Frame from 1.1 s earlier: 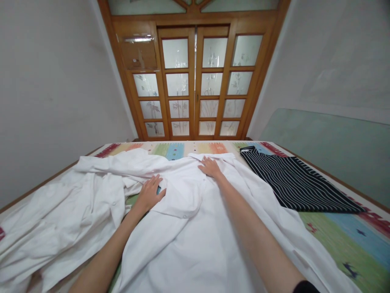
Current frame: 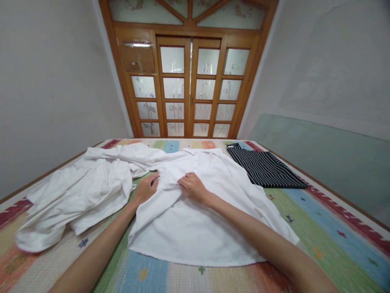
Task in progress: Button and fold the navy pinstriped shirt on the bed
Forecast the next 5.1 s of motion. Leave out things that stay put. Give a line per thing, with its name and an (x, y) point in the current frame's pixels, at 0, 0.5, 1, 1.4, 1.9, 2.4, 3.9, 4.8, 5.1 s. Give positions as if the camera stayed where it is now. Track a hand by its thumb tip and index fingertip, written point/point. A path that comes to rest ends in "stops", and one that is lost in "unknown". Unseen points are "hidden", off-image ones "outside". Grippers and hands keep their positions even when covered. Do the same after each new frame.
left hand: (157, 180)/(161, 177) (156, 241)/(164, 219) (160, 244)/(170, 225) (144, 249)/(151, 246) (134, 261)/(143, 256) (126, 268)/(129, 265) (153, 226)/(150, 227) (182, 165)/(180, 161) (183, 165)/(179, 160)
right hand: (181, 186)/(179, 187) (199, 210)/(193, 198) (176, 243)/(178, 232) (206, 221)/(202, 227) (212, 262)/(218, 267) (220, 270)/(224, 277) (201, 169)/(198, 166) (204, 168)/(204, 164) (206, 171)/(206, 165)

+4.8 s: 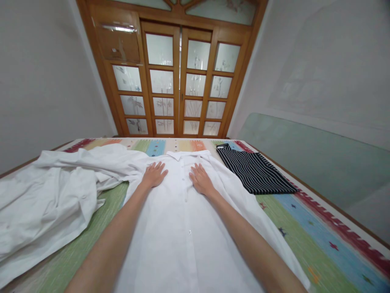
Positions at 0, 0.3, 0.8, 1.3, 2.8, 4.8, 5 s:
left hand: (167, 171)/(164, 165) (167, 171)/(164, 164) (175, 177)/(174, 179) (207, 204)/(201, 189) (173, 176)/(166, 168) (167, 180)/(162, 173) (167, 180)/(162, 173)
right hand: (191, 174)/(191, 168) (193, 177)/(194, 170) (189, 181)/(189, 173) (190, 169)/(190, 166) (186, 161)/(190, 155) (200, 152)/(201, 151) (200, 148)/(201, 147)

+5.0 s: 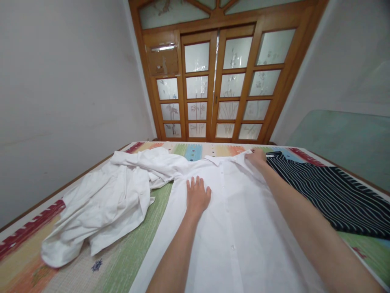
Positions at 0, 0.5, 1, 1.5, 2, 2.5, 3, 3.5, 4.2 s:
white button-up shirt: (227, 214) (228, 214) (229, 221) (229, 224) (235, 233) (236, 234) (232, 230) (226, 223) (226, 225)
left hand: (208, 188)/(202, 179) (208, 187)/(202, 179) (207, 187)/(202, 179) (207, 188)/(204, 180) (215, 186)/(217, 182) (234, 193)/(230, 184) (226, 189)/(232, 189) (225, 195)/(229, 194) (223, 193)/(227, 191)
right hand: (244, 156)/(245, 154) (228, 164)/(221, 165) (270, 180)/(263, 179) (331, 239)/(331, 243) outside/(260, 276) outside outside (315, 247)/(308, 237) (305, 243)/(323, 253)

